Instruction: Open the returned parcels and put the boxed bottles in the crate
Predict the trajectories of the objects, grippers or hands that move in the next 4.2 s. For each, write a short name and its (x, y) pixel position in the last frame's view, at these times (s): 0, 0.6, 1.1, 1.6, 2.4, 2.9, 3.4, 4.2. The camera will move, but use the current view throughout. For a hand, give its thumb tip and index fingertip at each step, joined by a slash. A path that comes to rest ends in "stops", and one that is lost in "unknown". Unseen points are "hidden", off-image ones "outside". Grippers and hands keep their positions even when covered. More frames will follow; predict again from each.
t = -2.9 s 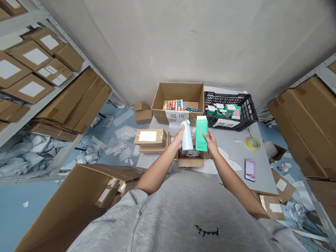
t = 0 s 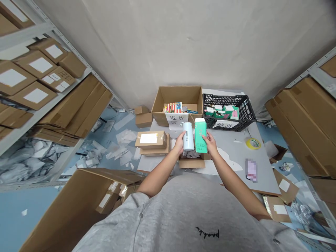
light blue bottle: (185, 132) (182, 129) (189, 116) (194, 123) hidden hidden hidden hidden
right hand: (203, 136)/(204, 130) (200, 141)/(204, 133) (198, 144)/(204, 134) (197, 144)/(202, 134) (197, 141)/(203, 130) stops

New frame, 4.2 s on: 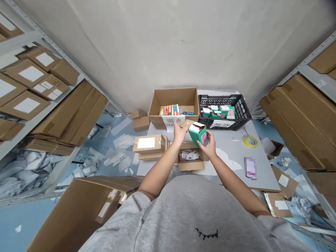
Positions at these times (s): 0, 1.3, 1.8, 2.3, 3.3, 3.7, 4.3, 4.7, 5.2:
green and pink product box: (198, 135) (201, 136) (199, 136) (218, 133) (233, 107) (235, 110) stops
open cardboard box with packing paper: (191, 157) (191, 157) (191, 157) (191, 157) (191, 157) (191, 157) (190, 152) (189, 154) (239, 138)
left hand: (191, 122)/(179, 116) (198, 130)/(201, 124) (196, 129)/(199, 123) (219, 125)/(219, 119) (233, 107)/(231, 102) (225, 111)/(224, 105) (179, 156)/(177, 150) (176, 157)/(176, 153) (216, 139)/(217, 134)
right hand: (197, 142)/(205, 131) (198, 141)/(204, 131) (194, 140)/(201, 127) (215, 132)/(224, 126) (232, 110)/(236, 107) (231, 119)/(230, 115) (200, 155)/(202, 147) (201, 157)/(201, 153) (249, 151)/(256, 150)

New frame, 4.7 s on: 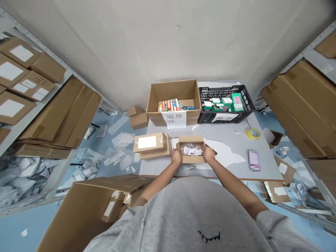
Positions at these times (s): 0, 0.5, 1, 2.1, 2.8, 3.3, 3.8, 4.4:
open cardboard box with packing paper: (192, 150) (245, 132) (284, 130) hidden hidden hidden hidden hidden
small taped cardboard parcel with white label: (149, 142) (149, 142) (149, 142) (190, 144) (187, 148) stops
left hand: (179, 154)/(179, 150) (221, 134)/(222, 128) (178, 130)/(179, 123) (187, 148)/(177, 143) (185, 156)/(180, 143) (186, 155)/(180, 142) (185, 155)/(183, 141) (183, 156)/(178, 148)
right hand: (205, 152)/(204, 149) (256, 145)/(263, 143) (216, 135)/(217, 129) (203, 144)/(200, 142) unknown

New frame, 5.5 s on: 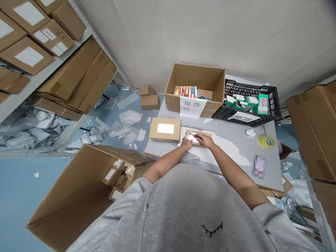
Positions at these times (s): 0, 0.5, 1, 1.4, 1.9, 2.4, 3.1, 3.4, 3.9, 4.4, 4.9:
red and black utility knife: (199, 138) (197, 138) (200, 137) (204, 139) (213, 141) (220, 141) (218, 142) (220, 143) (217, 138) stops
left hand: (191, 140)/(186, 139) (191, 140)/(185, 140) (192, 140)/(185, 139) (192, 140)/(185, 139) (192, 139)/(186, 139) (191, 140)/(185, 138) (191, 140)/(184, 139) (191, 140)/(183, 138) (191, 140)/(184, 138) (191, 135)/(187, 134) (193, 139)/(189, 131)
right hand: (197, 138)/(195, 136) (195, 138)/(192, 135) (198, 138)/(196, 136) (203, 139)/(200, 137) (213, 142)/(209, 140) (218, 142)/(215, 139) (218, 145)/(212, 141) (221, 146)/(216, 143) (211, 140)/(214, 139) (207, 140)/(211, 139) (211, 136)/(214, 138)

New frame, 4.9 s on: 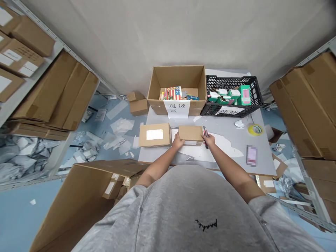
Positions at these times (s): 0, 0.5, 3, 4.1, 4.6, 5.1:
red and black utility knife: (205, 137) (204, 138) (189, 139) (190, 137) (203, 138) (212, 141)
right hand: (201, 135)/(204, 136) (200, 138)/(203, 138) (188, 140)/(185, 137) (189, 139)/(187, 136) (204, 140)/(199, 138) (214, 144)/(208, 139)

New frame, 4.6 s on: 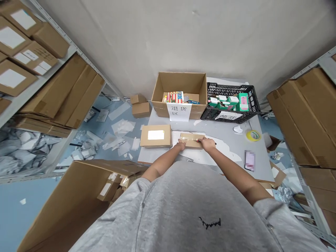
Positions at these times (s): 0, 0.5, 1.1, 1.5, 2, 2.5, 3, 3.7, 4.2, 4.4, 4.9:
red and black utility knife: (202, 141) (211, 144) (215, 142) (208, 143) (209, 143) (206, 148) (205, 148) (203, 148) (210, 143) (208, 140) (211, 146)
right hand: (204, 142)/(199, 141) (213, 146)/(207, 142) (211, 142)/(212, 140) (202, 143)/(206, 142) (204, 144)/(207, 143) (205, 145)/(204, 146) (205, 146)/(204, 147) (203, 145)/(202, 145) (204, 142)/(208, 144) (201, 140)/(206, 141) (209, 145)/(208, 146)

